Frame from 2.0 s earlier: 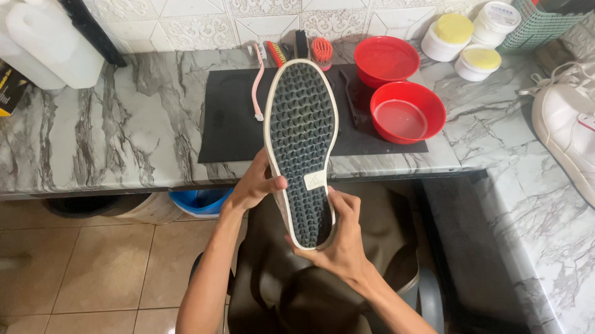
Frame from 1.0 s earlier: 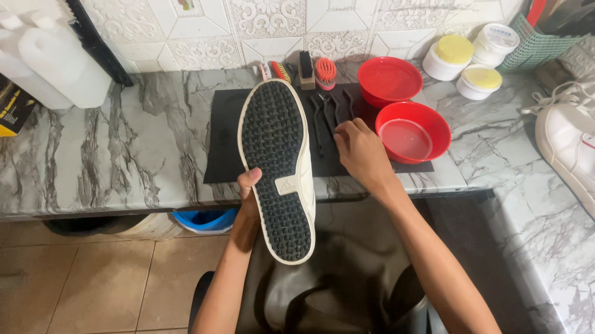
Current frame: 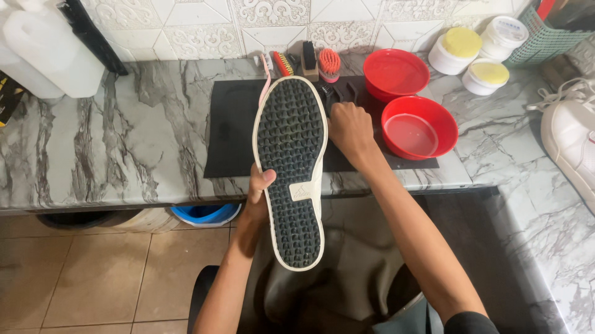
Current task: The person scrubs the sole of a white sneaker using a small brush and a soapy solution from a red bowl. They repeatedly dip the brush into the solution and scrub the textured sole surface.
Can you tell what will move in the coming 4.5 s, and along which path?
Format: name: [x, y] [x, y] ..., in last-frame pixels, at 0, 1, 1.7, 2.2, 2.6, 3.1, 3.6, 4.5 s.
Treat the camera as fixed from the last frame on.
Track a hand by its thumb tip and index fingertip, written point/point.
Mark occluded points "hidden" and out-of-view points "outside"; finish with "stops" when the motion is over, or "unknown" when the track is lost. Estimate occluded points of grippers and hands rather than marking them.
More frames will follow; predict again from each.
white sneaker with dark textured sole: [292, 172] [313, 183] [319, 188] [323, 187] [327, 189] [329, 189] [329, 189] [344, 220]
small black scrubbing brush: [338, 108] [415, 74] [442, 123] [457, 111] [434, 137] [448, 129] [468, 109] [408, 158]
left hand: [276, 170]/[283, 142] [297, 186]/[311, 169] [301, 184]/[317, 163] [304, 181]/[322, 168] [309, 183]/[329, 171] [312, 181]/[330, 168] [311, 180]/[327, 184] [333, 219]/[347, 178]
right hand: [331, 124]/[339, 126] [421, 73]/[421, 78] [453, 129]/[457, 123] [469, 118]/[469, 115] [443, 145]/[442, 140] [452, 135]/[456, 139] [481, 116]/[482, 116] [401, 170]/[418, 159]

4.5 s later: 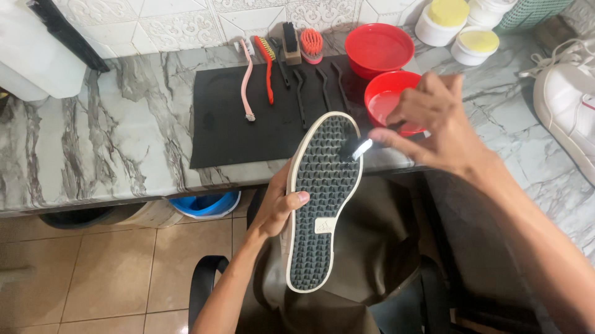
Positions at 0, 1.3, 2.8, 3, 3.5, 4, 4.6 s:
white sneaker with dark textured sole: [320, 199] [318, 218] [317, 211] [319, 206] [319, 200] [319, 200] [313, 193]
small black scrubbing brush: [383, 133] [378, 143] [372, 159] [374, 152] [370, 155] [370, 153] [366, 164]
left hand: [307, 199]/[323, 158] [308, 218]/[318, 163] [306, 204]/[313, 156] [307, 198]/[311, 152] [308, 192]/[312, 146] [307, 189]/[309, 141] [298, 186]/[293, 141]
right hand: [374, 145]/[393, 133] [361, 156]/[378, 144] [345, 184]/[363, 173] [355, 169]/[374, 157] [351, 169]/[371, 163] [352, 173]/[368, 160] [347, 183]/[362, 171]

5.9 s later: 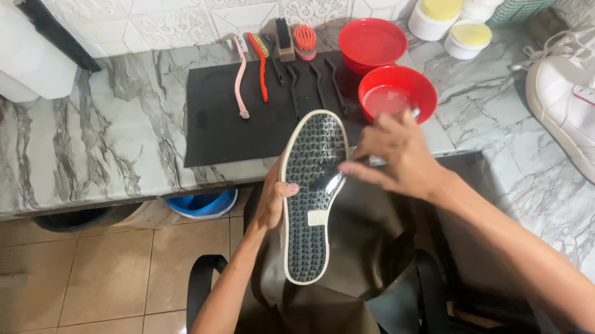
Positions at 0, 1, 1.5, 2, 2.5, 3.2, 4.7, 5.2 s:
white sneaker with dark textured sole: [311, 196] [301, 188] [308, 188] [306, 192] [263, 215] [257, 215] [299, 183] [311, 194]
small black scrubbing brush: [359, 156] [456, 112] [453, 112] [461, 113] [297, 116] [255, 119] [423, 73] [388, 118]
left hand: [300, 193]/[304, 138] [286, 181]/[300, 148] [291, 183]/[299, 152] [289, 184]/[298, 150] [249, 206]/[258, 176] [237, 212]/[249, 186] [280, 174]/[290, 144] [295, 184]/[310, 147]
right hand: [341, 175]/[358, 164] [425, 139]/[448, 133] [422, 139]/[442, 131] [424, 134]/[450, 133] [283, 159]/[298, 136] [257, 131]/[261, 134] [436, 84]/[430, 74] [391, 138]/[389, 128]

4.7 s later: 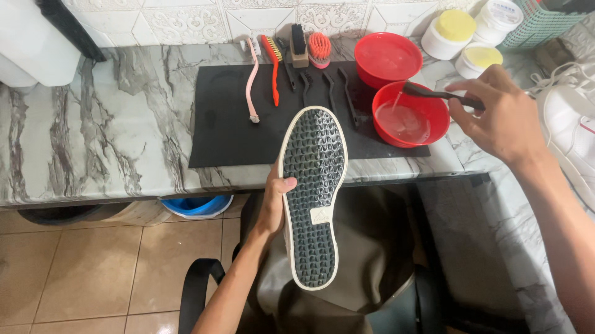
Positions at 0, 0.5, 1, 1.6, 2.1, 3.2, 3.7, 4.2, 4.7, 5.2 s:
white sneaker with dark textured sole: [312, 196] [325, 209] [326, 225] [331, 223] [329, 225] [326, 215] [322, 211] [317, 206] stops
small black scrubbing brush: [443, 96] [409, 138] [386, 152] [386, 156] [372, 177] [374, 154] [366, 176] [353, 204] [361, 192] [375, 177]
left hand: [294, 185]/[305, 155] [311, 198]/[326, 160] [323, 220]/[333, 165] [327, 219]/[331, 167] [335, 199]/[337, 163] [315, 183]/[325, 154] [310, 179]/[316, 148] [300, 174]/[303, 143] [301, 182]/[308, 147] [298, 180]/[306, 145]
right hand: [454, 108]/[448, 97] [411, 159]/[410, 149] [382, 177]/[377, 170] [375, 181]/[373, 171] [375, 214]/[377, 204] [365, 182]/[379, 173] [363, 212]/[367, 201] [339, 238]/[343, 228] [343, 220]/[361, 212] [356, 201]/[378, 193]

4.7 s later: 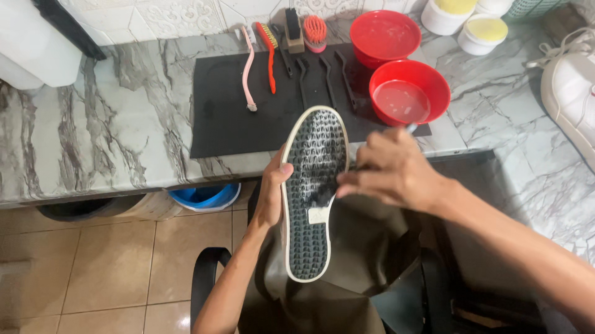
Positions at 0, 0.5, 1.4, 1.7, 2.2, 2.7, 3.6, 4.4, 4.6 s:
white sneaker with dark textured sole: [311, 192] [310, 191] [313, 202] [314, 208] [316, 197] [313, 185] [317, 192] [329, 203] [330, 205]
small black scrubbing brush: [354, 171] [367, 155] [364, 161] [382, 137] [414, 20] [408, 22] [439, 80] [375, 107] [364, 123]
left hand: [293, 163]/[301, 129] [291, 162]/[299, 128] [300, 180]/[311, 141] [306, 192]/[321, 153] [298, 174]/[317, 146] [290, 158]/[307, 132] [288, 163]/[309, 140] [317, 179]/[329, 143] [317, 173]/[332, 143]
right hand: [337, 199]/[355, 191] [349, 180]/[372, 171] [352, 187]/[365, 176] [366, 164]/[386, 155] [424, 46]/[424, 18] [410, 27]/[400, 20] [452, 91]/[447, 83] [369, 119]/[380, 122] [357, 145]/[362, 144]

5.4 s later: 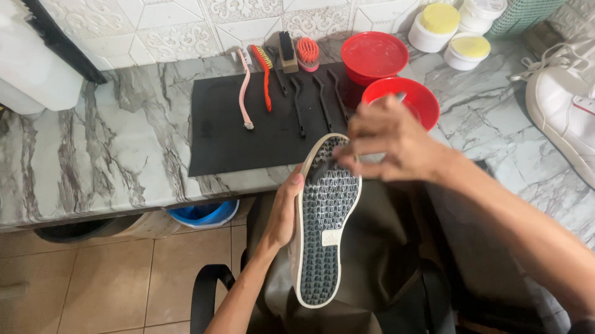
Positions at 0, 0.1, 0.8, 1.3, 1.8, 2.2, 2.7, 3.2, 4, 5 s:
white sneaker with dark textured sole: [324, 218] [325, 218] [322, 219] [313, 213] [307, 210] [313, 203] [328, 209] [321, 218] [322, 217] [319, 213]
small black scrubbing brush: [350, 147] [353, 132] [338, 150] [399, 38] [411, 48] [422, 104] [357, 170] [332, 203] [342, 165] [345, 155]
left hand: [307, 181]/[332, 159] [304, 179]/[328, 159] [306, 179]/[328, 168] [280, 168]/[318, 167] [271, 171]/[306, 169] [280, 166]/[309, 157] [303, 174]/[314, 169] [303, 181]/[323, 172] [311, 178]/[324, 150] [303, 177]/[318, 148]
right hand: [342, 171]/[348, 167] [343, 174]/[347, 169] [334, 175]/[339, 174] [417, 52]/[412, 37] [421, 54]/[413, 49] [436, 113]/[427, 106] [344, 192]/[352, 176] [321, 230]/[333, 211] [325, 186]/[338, 172] [323, 174]/[342, 161]

